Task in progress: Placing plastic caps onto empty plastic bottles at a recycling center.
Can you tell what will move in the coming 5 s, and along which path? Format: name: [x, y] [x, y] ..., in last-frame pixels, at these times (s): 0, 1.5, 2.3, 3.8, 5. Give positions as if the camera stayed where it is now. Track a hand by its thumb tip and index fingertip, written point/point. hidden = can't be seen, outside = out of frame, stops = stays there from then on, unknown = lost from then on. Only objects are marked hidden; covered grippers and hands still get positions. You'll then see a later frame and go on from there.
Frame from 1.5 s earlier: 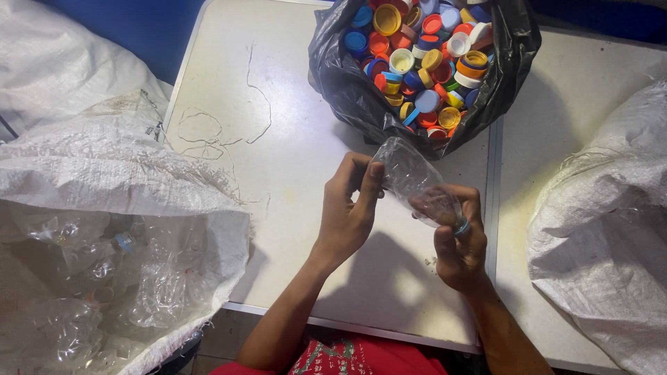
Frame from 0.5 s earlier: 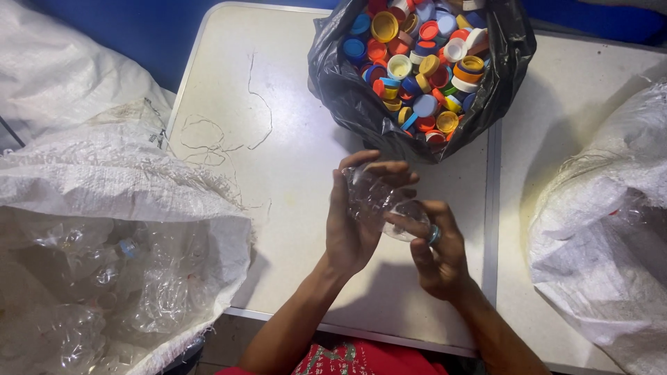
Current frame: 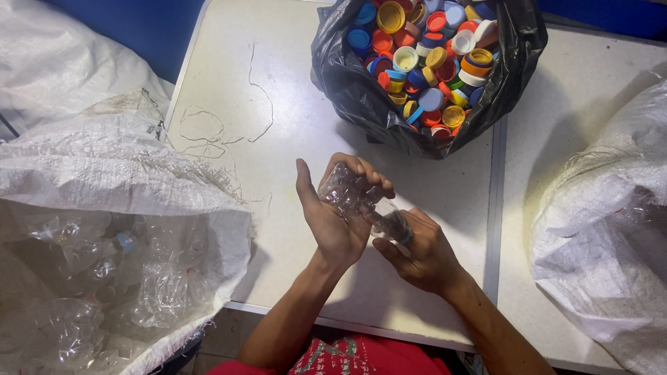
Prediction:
clear plastic bottle: [360, 202] [405, 222] [377, 160] [364, 172] [376, 183]
left hand: [297, 168]/[359, 177] [410, 242]/[409, 192] [376, 175]/[372, 136] [370, 183]/[359, 148] [377, 193]/[381, 145]
right hand: [375, 242]/[380, 231] [416, 225]/[413, 236] [478, 161]/[468, 148] [412, 169]/[404, 124] [409, 143]/[419, 112]

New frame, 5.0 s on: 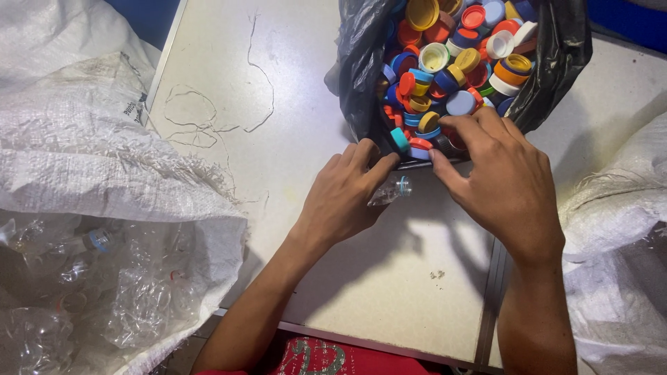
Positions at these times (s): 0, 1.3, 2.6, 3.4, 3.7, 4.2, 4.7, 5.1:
light blue bottle cap: hidden [436, 126] [491, 103] hidden hidden hidden hidden hidden
orange-red bottle cap: hidden hidden hidden hidden [474, 92] [480, 106] [482, 128] [512, 130]
left hand: [385, 202]/[398, 151] [385, 201]/[392, 160] [399, 199]/[394, 175] [397, 204]/[395, 172] stops
right hand: [433, 155]/[448, 120] [442, 149]/[451, 129] [493, 123]/[498, 90] [511, 107]/[527, 75] [486, 117]/[486, 100] [497, 118]/[494, 109] [493, 121]/[493, 122] [518, 126]/[517, 119]

